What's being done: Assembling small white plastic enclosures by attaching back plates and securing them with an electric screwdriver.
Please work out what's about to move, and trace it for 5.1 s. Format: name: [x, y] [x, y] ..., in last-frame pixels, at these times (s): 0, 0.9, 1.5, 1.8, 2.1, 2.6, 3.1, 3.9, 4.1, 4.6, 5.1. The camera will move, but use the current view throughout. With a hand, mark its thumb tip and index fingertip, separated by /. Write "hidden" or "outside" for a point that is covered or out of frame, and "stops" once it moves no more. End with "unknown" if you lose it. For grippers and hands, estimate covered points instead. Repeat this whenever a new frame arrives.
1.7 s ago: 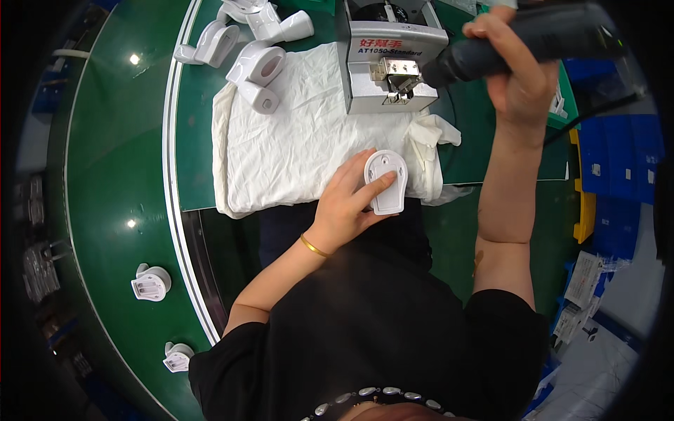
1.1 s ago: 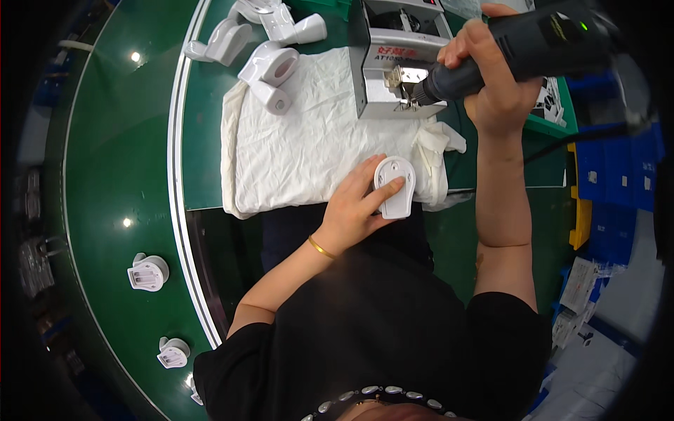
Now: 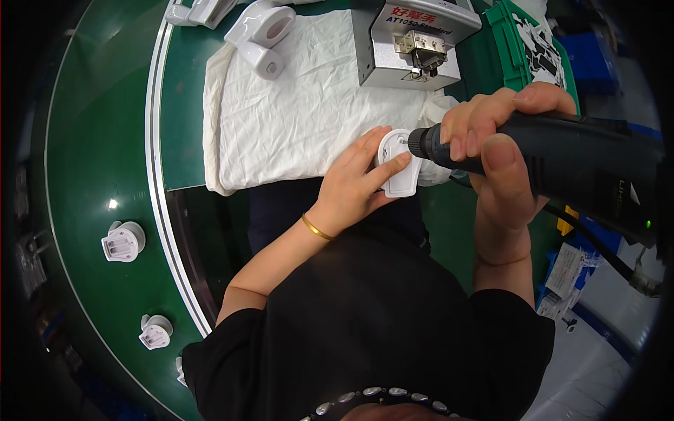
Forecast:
black electric screwdriver: [532, 160] [528, 80] [488, 79] [489, 85] [487, 86] [493, 79] [478, 66] stops
white plastic enclosure: [399, 163] [398, 154] [324, 137] outside outside outside outside outside outside outside hidden
white plastic enclosure: [123, 242] [123, 242] [123, 242] [123, 242] [123, 242] [123, 242] [103, 132] [307, 44] [315, 48] [321, 52] [341, 61]
left hand: [397, 190]/[408, 158] [398, 191]/[421, 178] [308, 161]/[298, 122] outside outside [116, 136]/[107, 97] [108, 157]/[99, 147] [312, 77]/[277, 57] [318, 87]/[283, 52] [322, 104]/[277, 50] [357, 113]/[318, 36]
right hand: [486, 141]/[518, 83] [511, 54]/[513, 59] [479, 61]/[486, 52] [483, 65]/[487, 59] [480, 75]/[487, 67] [493, 72]/[504, 64] [545, 59]/[548, 56] [477, 12]/[479, 7] [500, 9]/[503, 8] [507, 46]/[521, 44] [536, 44]/[537, 40]

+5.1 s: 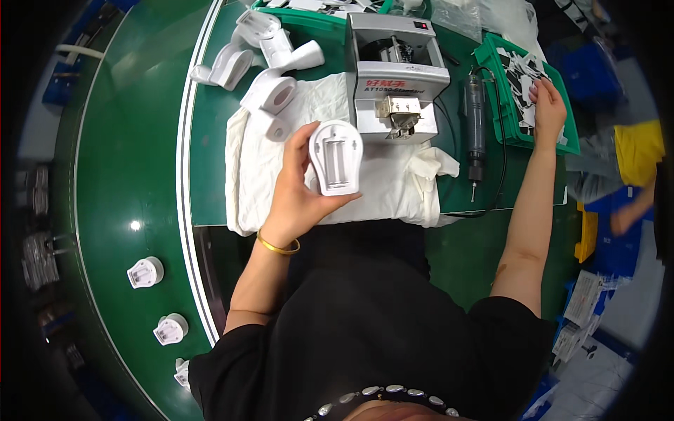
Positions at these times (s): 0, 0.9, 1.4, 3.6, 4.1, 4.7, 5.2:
black electric screwdriver: [475, 126] [475, 126] [475, 126] [506, 106] [514, 146] [449, 332] [409, 334]
white plastic enclosure: [336, 158] [357, 172] [369, 190] [392, 231] [393, 236] stops
white plastic back plate: hidden [410, 162] [376, 195] [393, 236] [394, 241] [397, 246] [395, 248]
left hand: [357, 195]/[317, 124] [378, 215]/[337, 132] [386, 222]/[356, 149] [396, 262]/[402, 225] [393, 260]/[403, 231] [396, 263]/[404, 236] [396, 264]/[403, 237]
right hand: [537, 82]/[538, 76] [421, 184]/[407, 136] [387, 188]/[378, 160] [475, 72]/[486, 55] [520, 132]/[528, 47] [442, 262]/[483, 194] [419, 276]/[463, 221]

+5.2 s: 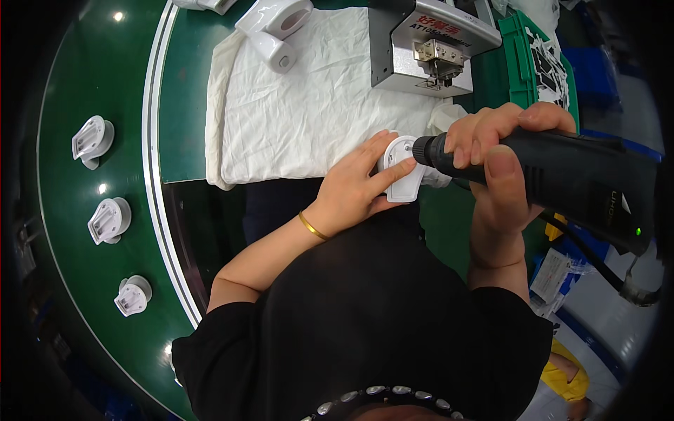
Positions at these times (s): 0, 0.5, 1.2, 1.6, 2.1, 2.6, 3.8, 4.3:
black electric screwdriver: [537, 171] [535, 103] [522, 122] stops
white plastic enclosure: [402, 168] [406, 169] [402, 168] [402, 170] [400, 167] [400, 165] [388, 163] [357, 116]
white plastic back plate: [403, 176] [405, 175] [405, 173] [404, 175] [402, 172] [402, 171] [387, 165] hidden
small white wiping cloth: [448, 114] [448, 114] [462, 121] [414, 147] [412, 136] [426, 204] [476, 115] [476, 115]
left hand: [401, 196]/[415, 162] [400, 197]/[417, 160] [404, 193]/[375, 116] [401, 194]/[384, 121] [398, 193]/[376, 116] [404, 198]/[377, 118] [403, 204]/[362, 116] [307, 144]/[327, 96]
right hand: [488, 154]/[522, 103] [531, 68]/[527, 69] [454, 123]/[456, 111] [422, 153]/[410, 146] [421, 142]/[412, 132] [433, 204]/[424, 199] [493, 114]/[511, 92] [360, 174]/[359, 87]

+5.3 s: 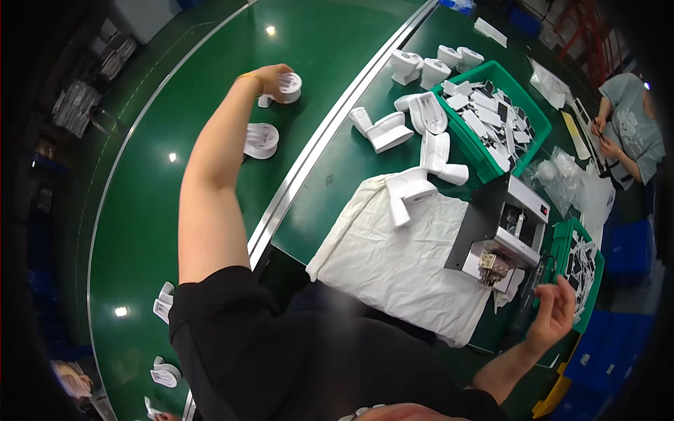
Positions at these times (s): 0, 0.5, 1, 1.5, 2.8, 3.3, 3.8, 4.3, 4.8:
white plastic enclosure: [282, 87] [448, 134] [455, 161] stops
white plastic enclosure: [260, 140] [260, 140] [281, 124] [410, 152] [405, 145] stops
white plastic enclosure: [165, 303] [165, 303] [165, 303] [165, 303] [165, 303] [194, 252] [425, 130] [420, 115] [420, 115]
white plastic enclosure: [164, 373] [164, 373] [164, 373] [164, 373] [164, 373] [164, 373] [164, 373] [164, 373] [210, 298]
left hand: [284, 98]/[288, 77] [452, 129]/[436, 135] [287, 128]/[295, 100] [406, 145]/[380, 107] [317, 188]/[306, 137] [208, 256]/[189, 226] [434, 158]/[419, 106] [183, 319]/[159, 278] [201, 285]/[190, 263]
right hand: [548, 293]/[558, 277] [519, 289]/[528, 271] [510, 289]/[516, 275] [461, 293]/[466, 280] [478, 311]/[481, 299] [440, 301]/[439, 291] [463, 322]/[466, 313] [451, 303]/[448, 292] [431, 303]/[431, 295]

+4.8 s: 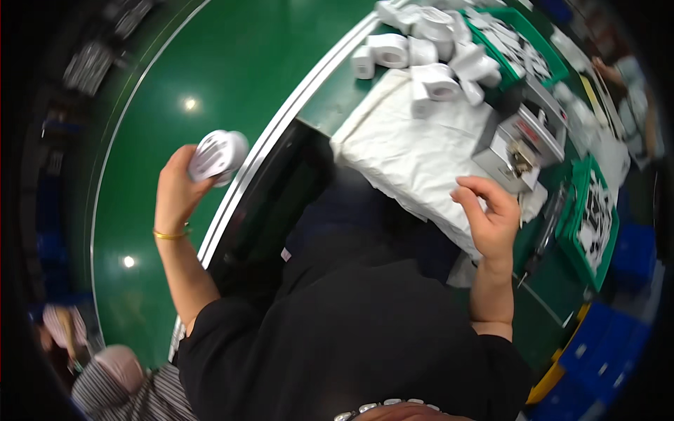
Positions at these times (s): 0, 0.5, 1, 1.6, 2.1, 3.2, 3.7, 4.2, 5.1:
white plastic enclosure: [217, 157] [531, 191] [533, 196] [499, 184] [481, 165] [487, 190] [480, 182] [484, 179] [486, 184]
white plastic back plate: hidden hidden hidden [584, 194] [497, 189] [488, 162] [474, 193] stops
left hand: [209, 177]/[200, 152] [479, 198]/[501, 152] [486, 230]/[505, 158] [474, 216]/[493, 160] [466, 208]/[473, 138] [455, 233]/[487, 170] [458, 226]/[483, 156] [456, 222]/[480, 153] [468, 200]/[479, 147]
right hand: [462, 191]/[460, 181] [513, 200]/[522, 184] [590, 218]/[596, 213] [587, 210]/[596, 198] [510, 199]/[515, 185] [510, 167]/[514, 153] [484, 190]/[492, 180] [480, 184]/[489, 165] [480, 196]/[496, 171]

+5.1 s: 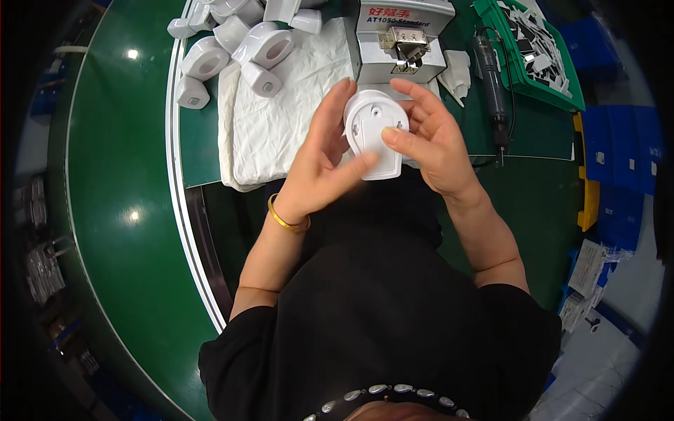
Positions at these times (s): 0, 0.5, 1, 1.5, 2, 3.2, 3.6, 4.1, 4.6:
black electric screwdriver: [491, 92] [489, 75] [537, 43] outside [520, 85] [481, 85] [492, 57] [491, 75] [484, 46]
white plastic enclosure: [376, 135] [396, 149] [390, 150] [392, 153] [394, 152] [398, 152] [395, 150] [379, 149] [369, 145]
white plastic back plate: [377, 140] [399, 153] [391, 155] [393, 159] [396, 158] [399, 159] [397, 156] [381, 153] [371, 149]
small white wiping cloth: [455, 75] [455, 75] [455, 75] [455, 75] [455, 75] [455, 75] [455, 75] [455, 75] [460, 61]
left hand: [375, 155]/[347, 85] [404, 183]/[392, 121] [393, 180]/[400, 137] [391, 181]/[401, 140] [391, 182]/[403, 144] [394, 182]/[403, 144] [392, 180]/[403, 142] [391, 183]/[360, 115] [384, 177]/[341, 113]
right hand: [387, 134]/[388, 87] [482, 86]/[499, 80] [533, 25]/[529, 4] outside [479, 78]/[486, 15] [418, 91]/[436, 35] [422, 72]/[422, 15] [476, 58]/[484, 57] [464, 69]/[473, 73]

